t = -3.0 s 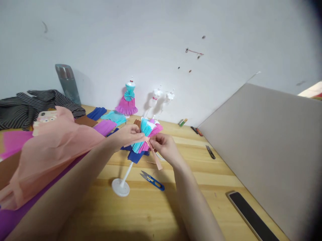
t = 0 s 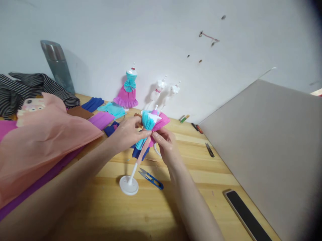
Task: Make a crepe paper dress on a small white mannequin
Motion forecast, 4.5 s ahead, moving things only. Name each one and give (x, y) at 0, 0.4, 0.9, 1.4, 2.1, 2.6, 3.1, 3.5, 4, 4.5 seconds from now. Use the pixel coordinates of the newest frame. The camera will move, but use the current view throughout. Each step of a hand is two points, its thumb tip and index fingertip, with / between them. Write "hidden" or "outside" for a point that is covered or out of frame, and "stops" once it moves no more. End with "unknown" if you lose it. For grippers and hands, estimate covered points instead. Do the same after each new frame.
left hand: (151, 131)/(150, 129) (151, 130)/(148, 133) (147, 134)/(140, 140) (141, 132)/(140, 138) (139, 151)/(139, 160) (138, 135)/(132, 139) (144, 138)/(139, 143) (143, 137)/(141, 145) (144, 140)/(142, 148) (144, 138)/(143, 142)

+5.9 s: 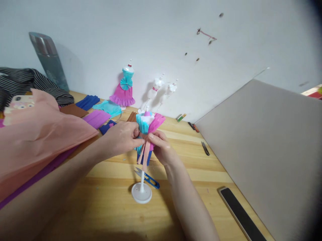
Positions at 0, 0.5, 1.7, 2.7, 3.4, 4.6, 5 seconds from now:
left hand: (142, 138)/(135, 139) (142, 138)/(135, 140) (140, 136)/(137, 143) (136, 135)/(136, 140) (137, 141)/(140, 145) (128, 144)/(116, 147) (145, 140)/(132, 141)
right hand: (147, 135)/(143, 136) (148, 140)/(148, 142) (149, 139)/(150, 139) (150, 137)/(149, 136) (149, 138)/(147, 136) (145, 137)/(140, 135) (145, 137)/(143, 135)

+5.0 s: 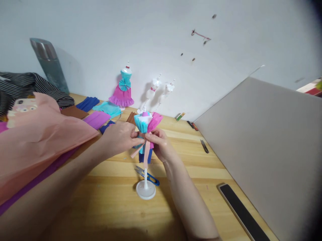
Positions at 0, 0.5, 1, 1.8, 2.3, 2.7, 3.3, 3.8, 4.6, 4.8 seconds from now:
small white mannequin in a teal, pink and navy paper dress with a peach sash: (145, 143) (145, 143) (144, 143) (143, 143) (145, 144) (143, 143) (138, 141) (140, 141) stops
left hand: (144, 138)/(132, 140) (142, 136)/(131, 137) (145, 133)/(136, 137) (146, 134)/(137, 140) (151, 137)/(146, 141) unknown
right hand: (144, 135)/(142, 134) (145, 135)/(143, 137) (145, 134)/(142, 136) (149, 127)/(146, 136) (150, 126)/(146, 135) (154, 133)/(155, 132) (149, 141)/(146, 144) (149, 137)/(149, 136) (151, 134)/(155, 139) (152, 133)/(155, 140)

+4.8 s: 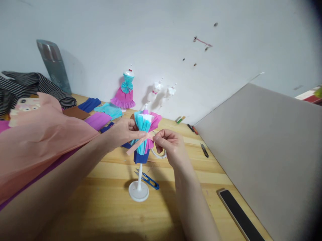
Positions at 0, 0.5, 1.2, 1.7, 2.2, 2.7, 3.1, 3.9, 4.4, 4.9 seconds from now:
left hand: (148, 135)/(145, 133) (151, 140)/(146, 140) (152, 140)/(142, 140) (150, 142)/(142, 140) (150, 140)/(144, 140) (150, 139)/(143, 138) (143, 135)/(137, 134) (147, 135)/(141, 132) (150, 141)/(145, 136) (151, 143)/(146, 139)
right hand: (153, 136)/(157, 143) (150, 139)/(155, 145) (151, 140)/(156, 145) (149, 144)/(149, 147) (149, 151)/(151, 156) (156, 143)/(160, 152) (153, 139)/(155, 148) (145, 163)/(144, 162) (155, 144)/(148, 145) (153, 138)/(152, 141)

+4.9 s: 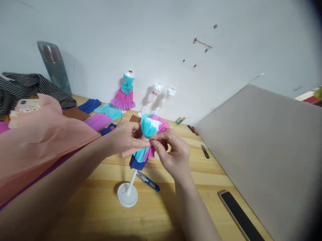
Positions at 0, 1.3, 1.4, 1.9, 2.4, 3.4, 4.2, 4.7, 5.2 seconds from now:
small white mannequin in a teal, pink and navy paper dress with a peach sash: (142, 148) (140, 141) (142, 141) (139, 142) (141, 142) (146, 140) (150, 140) (123, 164) (125, 167)
left hand: (152, 144)/(146, 141) (145, 136)/(141, 134) (145, 137)/(142, 136) (147, 136)/(140, 134) (150, 139)/(144, 136) (142, 140)/(131, 147) (118, 133)/(112, 137) (109, 119)/(102, 127) (114, 126)/(108, 132)
right hand: (153, 140)/(152, 142) (159, 142)/(154, 153) (152, 143)/(151, 155) (144, 148)/(157, 157) (156, 145)/(154, 148) (150, 136)/(148, 138) (156, 138)/(155, 139) (123, 152)/(129, 159) (124, 157)/(130, 164)

